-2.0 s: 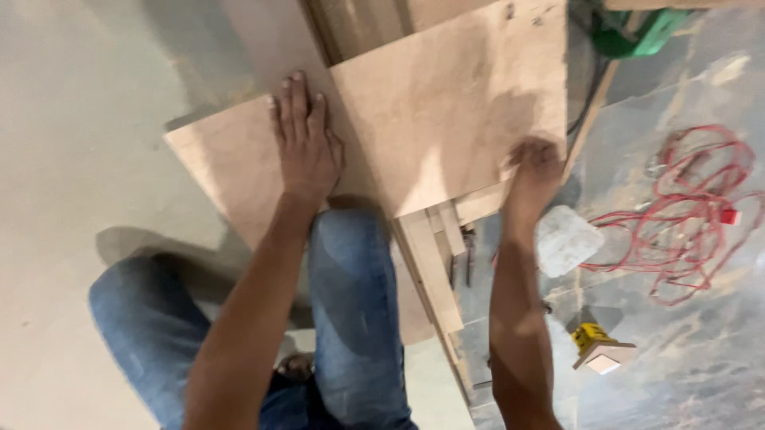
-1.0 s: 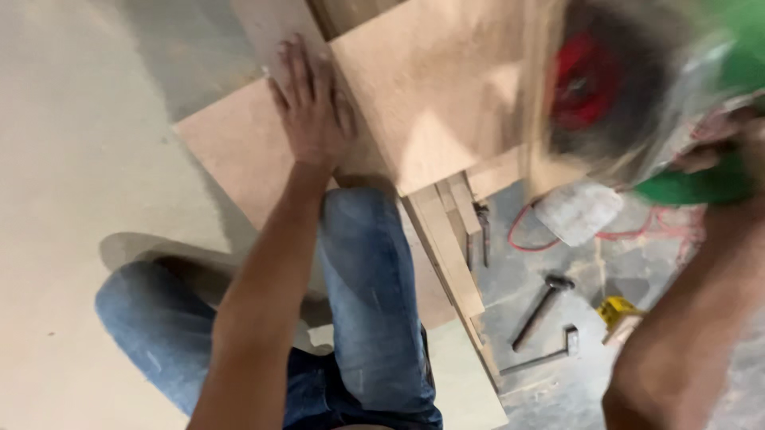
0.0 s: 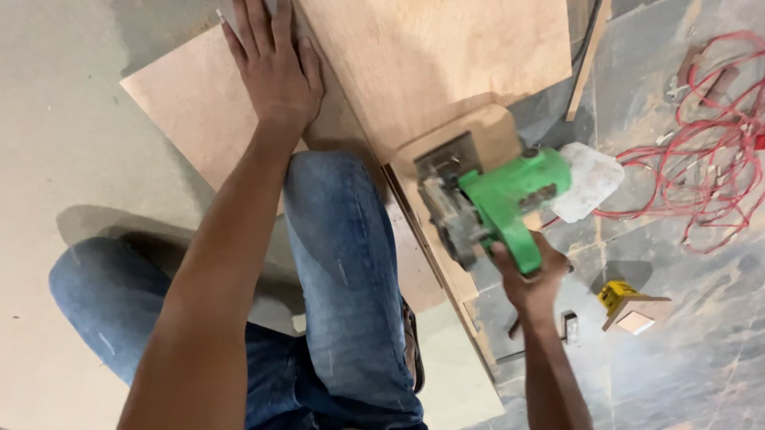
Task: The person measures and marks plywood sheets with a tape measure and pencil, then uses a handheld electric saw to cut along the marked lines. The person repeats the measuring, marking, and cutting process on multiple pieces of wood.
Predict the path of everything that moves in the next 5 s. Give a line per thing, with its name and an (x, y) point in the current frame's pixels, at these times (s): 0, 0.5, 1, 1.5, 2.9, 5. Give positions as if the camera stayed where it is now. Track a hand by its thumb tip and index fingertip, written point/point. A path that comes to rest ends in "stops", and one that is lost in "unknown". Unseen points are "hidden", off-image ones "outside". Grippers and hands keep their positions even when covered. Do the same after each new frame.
green handheld electric saw: (496, 201) (468, 190) (460, 188) (449, 160) outside hidden
long brown wooden guide strip: (313, 78) (313, 78) (313, 78) (313, 78) (313, 78) (346, 22)
left hand: (303, 41)/outside (310, 41)/outside (306, 34)/outside (304, 36)/outside (294, 24)/outside outside
right hand: (498, 246)/(508, 238) (466, 231)/(477, 217) (454, 226)/(463, 221) (441, 195)/(451, 191) outside (335, 165)/(393, 106)

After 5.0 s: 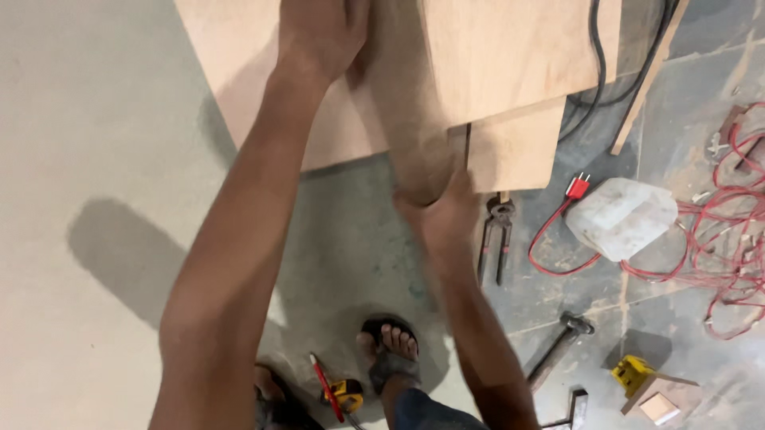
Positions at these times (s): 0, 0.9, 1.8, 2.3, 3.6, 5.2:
long brown wooden guide strip: (404, 90) (522, 79) (522, 79) (522, 79) (554, 172) (593, 299)
plain square plywood piece: (287, 66) (325, 82) (246, 184) (178, 241) (164, 262) (164, 262)
plywood piece with dark knots: (520, 48) (520, 48) (520, 48) (520, 48) (570, 108) outside
left hand: (359, 2)/outside (276, 144)/(219, 129) (187, 235)/(147, 218) (292, 251)/(248, 238) (527, 107)/(496, 102) (296, 267)/(292, 257)
right hand: (395, 198)/(455, 154) (418, 95)/(433, 52) (357, 187)/(362, 159) (341, 222)/(357, 186) (549, 273)/(590, 233) (397, 398)/(378, 396)

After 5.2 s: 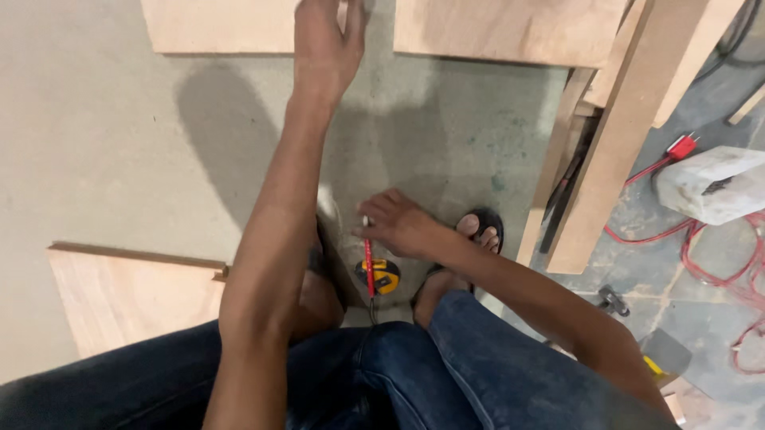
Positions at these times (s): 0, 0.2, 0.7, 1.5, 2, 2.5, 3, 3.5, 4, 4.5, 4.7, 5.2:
plywood piece with dark knots: (508, 24) (508, 24) outside outside (425, 32) (400, 21) stops
red carpenter pencil: (368, 259) (362, 234) (561, 38) (509, 59) (501, 60) (463, 208) (490, 161) (465, 153) (584, 88) (567, 66) (556, 66) (546, 63)
yellow and black tape measure: (379, 276) (379, 276) (379, 276) (379, 276) (379, 276) (383, 299) (431, 153) (428, 153) (552, 91) (539, 61) (531, 60) (521, 60)
left hand: (356, 0)/outside (343, 30)/(347, 19) (379, 49)/(365, 27) (325, 38)/outside (283, 44)/(276, 3) (379, 288)/(399, 269) (427, 158)/(438, 108) (398, 141)/(401, 149) (306, 78)/(300, 89) (306, 76)/(297, 88) (304, 80)/(298, 92) (374, 87)/(372, 66)
right hand: (379, 231)/(361, 223) (396, 223)/(383, 213) (557, 22)/(567, 10) (500, 44)/(527, 17) (491, 44)/(531, 12) (441, 180)/(437, 158) (448, 155)/(440, 122) (423, 149)/(430, 137) (549, 77)/(570, 65) (547, 41)/(564, 45) (540, 38)/(557, 46) (527, 36)/(545, 44)

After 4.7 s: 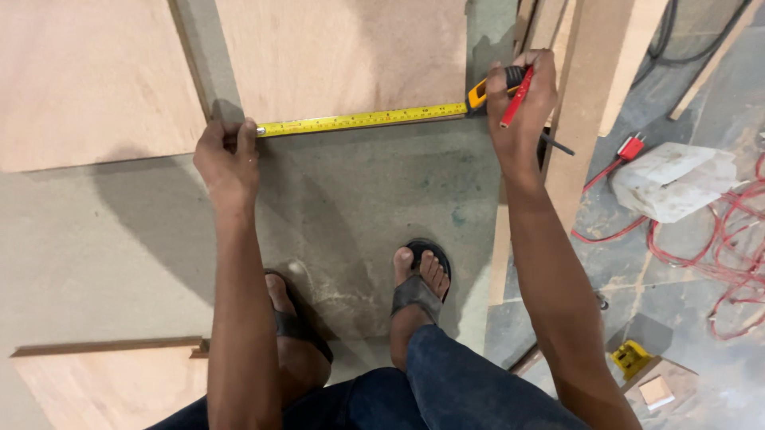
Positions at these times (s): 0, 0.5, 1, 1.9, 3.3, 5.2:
red carpenter pencil: (518, 94) (507, 93) (512, 86) (470, 95) (467, 98) hidden
yellow and black tape measure: (491, 90) (481, 88) (482, 72) (486, 82) stops
left hand: (249, 119)/(245, 131) (328, 125)/(323, 106) (390, 147)/(392, 110) (388, 148)/(387, 109) (386, 145)/(385, 107) (388, 138)/(383, 94)
right hand: (499, 64)/(517, 70) (486, 62)/(504, 69) (510, 43)/(509, 24) (439, 100)/(434, 101) (435, 101)/(432, 101) unknown

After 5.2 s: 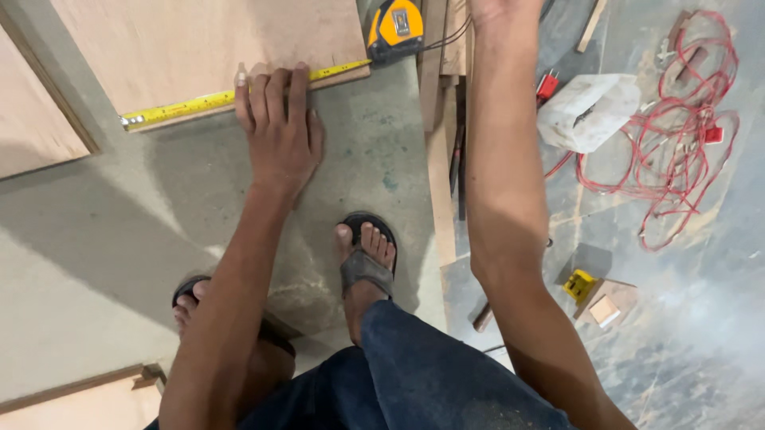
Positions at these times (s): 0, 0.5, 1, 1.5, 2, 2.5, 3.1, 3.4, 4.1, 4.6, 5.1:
red carpenter pencil: hidden hidden hidden (403, 77) (413, 29) outside outside outside outside outside outside
yellow and black tape measure: (396, 29) (396, 29) (396, 29) (390, 90) (389, 30) outside outside outside outside outside outside
left hand: (316, 114)/(301, 67) (429, 185)/(466, 170) (287, 122)/(258, 69) (161, 144)/(147, 151) (102, 90)/(97, 91) (40, 8)/outside (245, 5)/outside (246, 5)/outside (240, 8)/outside (237, 6)/outside (235, 0)/outside

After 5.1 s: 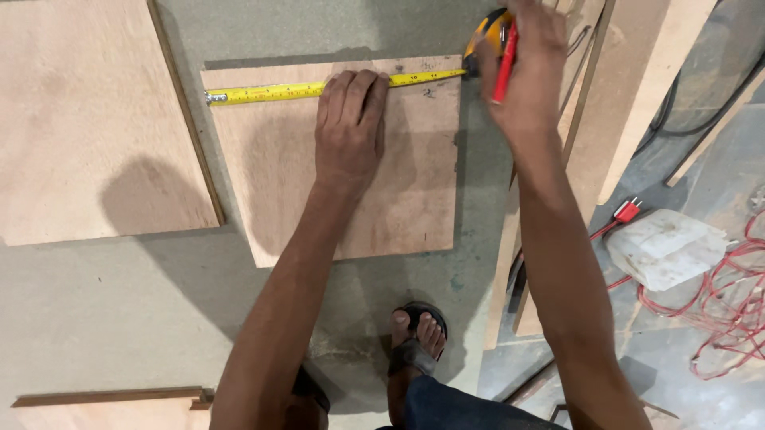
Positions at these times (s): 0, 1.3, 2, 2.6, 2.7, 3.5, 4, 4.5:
red carpenter pencil: (507, 60) (481, 50) (478, 57) (479, 57) (478, 57) (480, 54) (505, 64) (425, 297)
yellow and black tape measure: (489, 39) (500, 35) (500, 35) (500, 35) (500, 35) (500, 35) (480, 65) (408, 299)
left hand: (379, 102)/(382, 75) (377, 111)/(380, 73) (379, 109)/(379, 73) (377, 107)/(378, 71) (377, 106)/(378, 71) (379, 103)/(379, 68) (377, 97)/(379, 79) (319, 214)/(280, 171)
right hand: (485, 41)/(500, 3) (446, 60)/(438, 58) (445, 61)/(438, 59) (444, 58)/(438, 54) (445, 59)/(437, 56) (444, 53)/(440, 45) (474, 97)/(490, 26) (420, 301)/(410, 269)

